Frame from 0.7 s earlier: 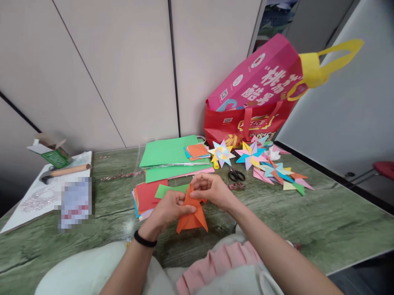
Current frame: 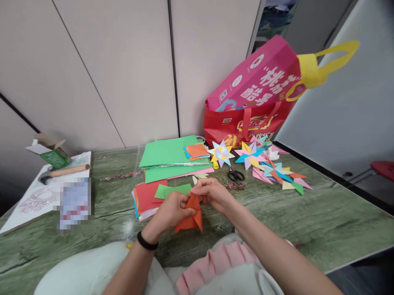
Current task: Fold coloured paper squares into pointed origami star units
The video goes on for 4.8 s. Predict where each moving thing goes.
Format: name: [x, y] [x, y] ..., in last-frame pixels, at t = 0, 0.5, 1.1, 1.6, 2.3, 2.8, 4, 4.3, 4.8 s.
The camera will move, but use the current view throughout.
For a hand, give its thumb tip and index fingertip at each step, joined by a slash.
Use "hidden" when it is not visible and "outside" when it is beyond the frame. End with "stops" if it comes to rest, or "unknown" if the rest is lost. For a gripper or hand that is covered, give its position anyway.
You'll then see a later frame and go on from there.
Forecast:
orange folded paper unit: [191, 214] [189, 207] [187, 206] [189, 205] [187, 200] [175, 189] [194, 207] [198, 208] [192, 197]
left hand: [198, 213]/[190, 212] [198, 203]/[193, 204] [197, 201]/[192, 204] [196, 198]/[193, 202] [194, 192]/[191, 193] [177, 180]/[174, 184] [186, 199]/[190, 199] [188, 199]/[194, 197] [192, 192]/[189, 199]
right hand: [189, 190]/[198, 193] [189, 192]/[191, 191] [188, 195]/[189, 194] [189, 195]/[188, 192] [195, 193]/[191, 186] [195, 193]/[193, 192] [193, 198]/[191, 201] [197, 200]/[193, 203] [191, 185]/[194, 185]

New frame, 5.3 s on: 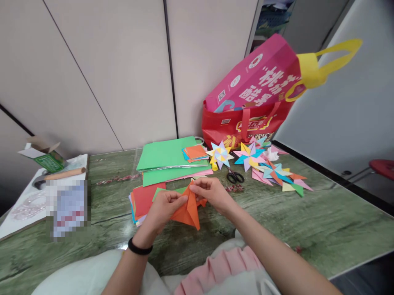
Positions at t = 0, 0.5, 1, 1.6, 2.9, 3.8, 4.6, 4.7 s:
orange folded paper unit: [188, 208] [188, 211] [189, 212] [189, 211] [188, 213] [184, 201] [181, 195] [182, 195]
left hand: [192, 197]/[187, 207] [194, 200]/[185, 209] [195, 201]/[186, 209] [196, 203]/[192, 207] [196, 199]/[181, 212] [184, 185]/[189, 196] [184, 189]/[185, 190] [187, 191]/[186, 192]
right hand: [189, 187]/[192, 191] [189, 189]/[193, 186] [187, 192]/[190, 185] [193, 182]/[187, 183] [189, 187]/[189, 192] [188, 195]/[190, 184] [189, 191]/[185, 189] [188, 193]/[186, 185]

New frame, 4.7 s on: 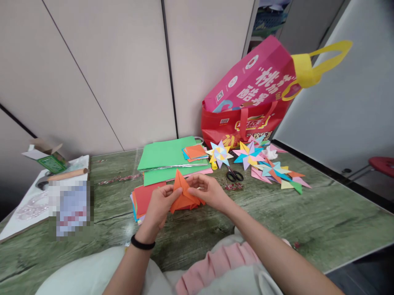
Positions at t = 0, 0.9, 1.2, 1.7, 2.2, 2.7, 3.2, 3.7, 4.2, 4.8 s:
orange folded paper unit: [182, 193] [185, 193] [167, 182] [186, 194] [185, 190] [182, 189] [177, 192] [172, 194] [174, 196] [176, 212]
left hand: [187, 189]/[186, 190] [190, 198]/[186, 186] [174, 185]/[167, 178] [192, 199]/[186, 187] [178, 199]/[184, 184] [186, 198]/[186, 181] [177, 183]/[182, 187] [175, 182]/[175, 181] [176, 182]/[174, 181] [184, 194]/[181, 194]
right hand: [188, 191]/[186, 183] [192, 186]/[187, 178] [209, 167]/[210, 165] [193, 182]/[191, 177] [191, 185]/[191, 180] [183, 178]/[186, 180] [176, 187]/[177, 184] [177, 187]/[178, 188] [174, 190]/[178, 186] [182, 181]/[178, 177]

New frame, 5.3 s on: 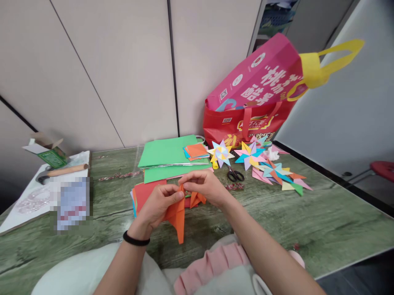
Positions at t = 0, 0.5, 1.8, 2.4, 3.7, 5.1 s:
orange folded paper unit: [176, 214] [175, 217] [176, 193] [169, 189] [189, 195] [185, 192]
left hand: [187, 194]/[184, 198] [187, 197]/[184, 201] [181, 183]/[177, 189] [170, 177]/[168, 178] [185, 187]/[184, 183] [184, 184]/[182, 186]
right hand: [183, 187]/[180, 183] [182, 189]/[182, 187] [179, 189]/[182, 189] [196, 168]/[198, 167] [187, 178]/[182, 176] [183, 186]/[181, 184]

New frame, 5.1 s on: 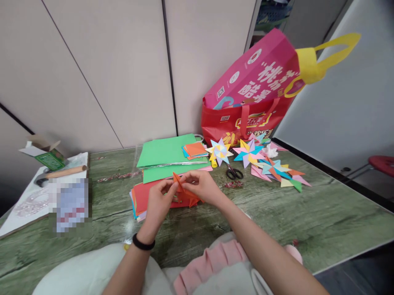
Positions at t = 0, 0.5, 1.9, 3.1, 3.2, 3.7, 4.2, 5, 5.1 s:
orange folded paper unit: [183, 191] [183, 191] [182, 196] [181, 198] [179, 197] [180, 196] [177, 191] [176, 185] [176, 184]
left hand: [182, 183]/[181, 186] [181, 184]/[181, 187] [185, 187]/[186, 194] [183, 186]/[182, 193] [181, 185]/[180, 191] [184, 186]/[182, 187] [180, 186]/[176, 182] [183, 187]/[179, 179] [183, 187]/[179, 180]

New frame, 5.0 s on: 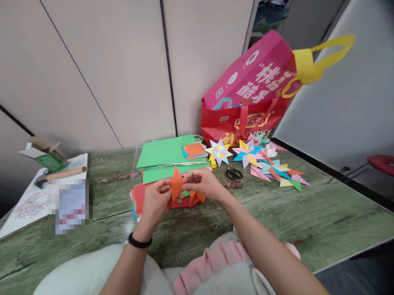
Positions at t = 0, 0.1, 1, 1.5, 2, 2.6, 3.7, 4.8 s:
orange folded paper unit: [176, 185] [176, 185] [181, 173] [181, 173] [181, 175] [181, 177] [183, 184] [190, 188]
left hand: [182, 188]/[179, 180] [182, 188]/[179, 180] [183, 188]/[174, 174] [177, 184]/[174, 180] [178, 182]/[174, 177] [186, 190]/[183, 184] [190, 190]/[186, 204] [196, 205]/[201, 194]
right hand: [181, 190]/[184, 183] [180, 190]/[185, 183] [186, 176]/[185, 172] [185, 178]/[183, 176] [181, 182]/[180, 175] [182, 181]/[184, 183] [177, 182]/[189, 187] [183, 177]/[189, 185]

